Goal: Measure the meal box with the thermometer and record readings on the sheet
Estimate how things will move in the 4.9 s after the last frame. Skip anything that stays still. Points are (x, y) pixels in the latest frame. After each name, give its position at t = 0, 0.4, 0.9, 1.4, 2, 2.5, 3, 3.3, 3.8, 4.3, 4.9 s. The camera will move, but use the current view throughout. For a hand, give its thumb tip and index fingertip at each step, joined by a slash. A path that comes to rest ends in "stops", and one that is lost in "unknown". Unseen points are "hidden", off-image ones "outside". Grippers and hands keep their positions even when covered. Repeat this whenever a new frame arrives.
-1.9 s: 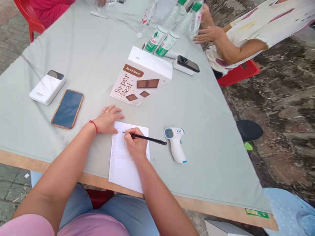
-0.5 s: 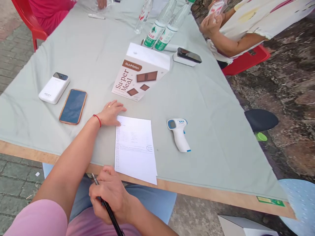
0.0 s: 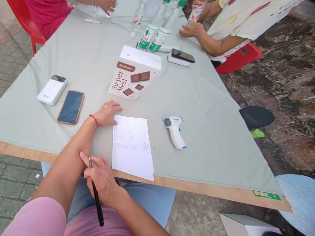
black pen: (96, 192) (109, 196) (143, 147) (170, 129) (141, 125) (148, 127) (146, 125) stops
white and blue infrared thermometer: (175, 131) (175, 131) (175, 131) (175, 131) (175, 131) (175, 131) (171, 124) (176, 111) (140, 90) stops
Super Meal cardboard box: (135, 73) (135, 73) (135, 73) (135, 73) (135, 73) (135, 73) (135, 70) (136, 68) (124, 81) (129, 79) (132, 77)
right hand: (94, 173)/(87, 177) (98, 176)/(93, 180) (138, 142)/(137, 140) (141, 125)/(136, 120) (126, 126)/(123, 125) (131, 125)/(127, 122) (165, 130)/(171, 130) (161, 121)/(159, 122) (133, 93)/(129, 98) (130, 97)/(127, 101) (130, 96)/(127, 101)

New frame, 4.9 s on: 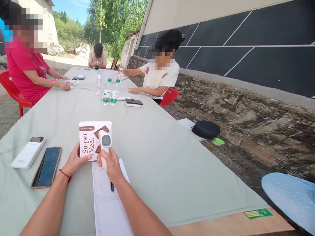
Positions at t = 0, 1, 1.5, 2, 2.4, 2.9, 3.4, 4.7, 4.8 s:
black pen: (112, 185) (112, 185) (112, 185) (112, 185) (112, 185) (112, 185) (101, 181) (90, 176) (93, 176)
white and blue infrared thermometer: (105, 148) (105, 150) (105, 150) (135, 197) (130, 199) (137, 171) (140, 172) stops
Super Meal cardboard box: (95, 140) (98, 141) (94, 138) (98, 135) (101, 137) stops
left hand: (92, 155)/(88, 141) (94, 158)/(88, 141) (92, 150)/(88, 142) (88, 148)/(85, 139) (89, 149)/(86, 147) (94, 156)/(94, 148) (99, 164)/(98, 150) (101, 174)/(104, 161) (101, 174)/(104, 161)
right hand: (101, 150)/(101, 153) (101, 151)/(98, 147) (100, 151)/(100, 150) (128, 201)/(124, 203) (124, 202)/(120, 208) (138, 177)/(139, 169) (115, 171)/(114, 166) (114, 170)/(108, 167) (111, 171)/(109, 171)

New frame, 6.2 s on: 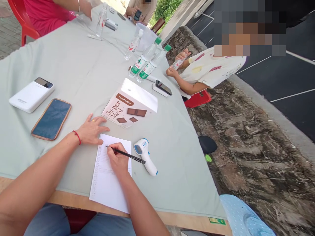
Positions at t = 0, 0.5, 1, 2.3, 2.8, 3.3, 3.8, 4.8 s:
black pen: (125, 154) (124, 154) (123, 154) (124, 154) (124, 155) (125, 155) (124, 160) (117, 162)
left hand: (102, 142)/(108, 132) (102, 144)/(108, 132) (102, 144)/(108, 132) (102, 144)/(109, 132) (102, 144)/(109, 131) (102, 144)/(109, 131) (101, 143)/(108, 131) (107, 124)/(101, 103)
right hand: (109, 148)/(109, 150) (108, 147)/(108, 149) (108, 148)/(108, 150) (109, 148)/(109, 150) (109, 148)/(110, 150) (110, 148)/(110, 150) (120, 146)/(115, 142) (124, 131)/(131, 120)

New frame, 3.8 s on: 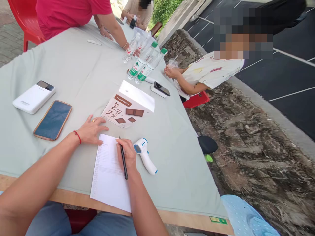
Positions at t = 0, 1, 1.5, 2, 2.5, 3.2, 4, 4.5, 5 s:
white and blue infrared thermometer: (145, 155) (145, 155) (145, 155) (147, 140) (123, 123) (124, 124) (126, 127) (125, 126) (142, 148)
Super Meal cardboard box: (128, 106) (121, 107) (122, 115) (114, 113) (112, 113) (116, 112) (116, 113) (117, 113) (118, 105)
left hand: (101, 143)/(107, 131) (107, 124)/(100, 104) (110, 125)/(100, 106) (107, 121)/(97, 109) (107, 121)/(98, 110) (108, 121)/(102, 112) stops
right hand: (119, 146)/(115, 141) (123, 131)/(129, 120) (138, 134)/(138, 124) (148, 141)/(130, 141) (121, 120)/(113, 128) (116, 124)/(112, 131) (118, 125)/(113, 128) (116, 125)/(113, 126) (128, 147)/(124, 150)

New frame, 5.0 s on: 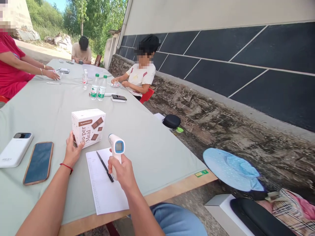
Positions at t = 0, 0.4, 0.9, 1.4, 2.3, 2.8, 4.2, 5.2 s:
black pen: (104, 166) (104, 166) (104, 166) (104, 166) (98, 162) (102, 165) (104, 164) (106, 164)
white and blue infrared thermometer: (117, 153) (114, 159) (112, 166) (131, 157) (135, 165) stops
right hand: (110, 156)/(109, 161) (108, 163)/(106, 166) (105, 173)/(103, 172) (132, 163)/(134, 156) (108, 159)/(107, 154) (108, 159)/(104, 153) (100, 166)/(100, 168) (100, 166)/(101, 168)

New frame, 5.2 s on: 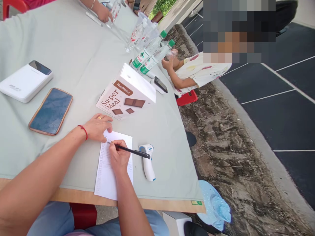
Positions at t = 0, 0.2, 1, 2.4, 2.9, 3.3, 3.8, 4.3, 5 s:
black pen: (129, 150) (130, 150) (129, 150) (135, 158) (122, 150) (122, 150) (122, 150) (122, 150) hidden
white and blue infrared thermometer: (147, 161) (147, 161) (147, 161) (147, 161) (147, 161) (147, 161) (145, 151) (183, 159) (166, 147)
Super Meal cardboard box: (126, 93) (126, 93) (126, 93) (126, 93) (126, 93) (127, 101) (129, 114) (133, 114) (131, 115)
left hand: (103, 140)/(108, 134) (103, 140)/(108, 134) (104, 140)/(108, 134) (104, 140)/(108, 133) (98, 109)/(97, 103) (107, 111)/(102, 97) (118, 121)/(110, 105) (126, 118)/(114, 107) (125, 119)/(114, 109)
right hand: (112, 144)/(111, 146) (112, 144)/(111, 146) (112, 144)/(112, 146) (122, 142)/(120, 140) (130, 128)/(131, 119) (131, 117)/(127, 112) (140, 153)/(146, 151) (157, 158)/(147, 146) (143, 139)/(132, 145)

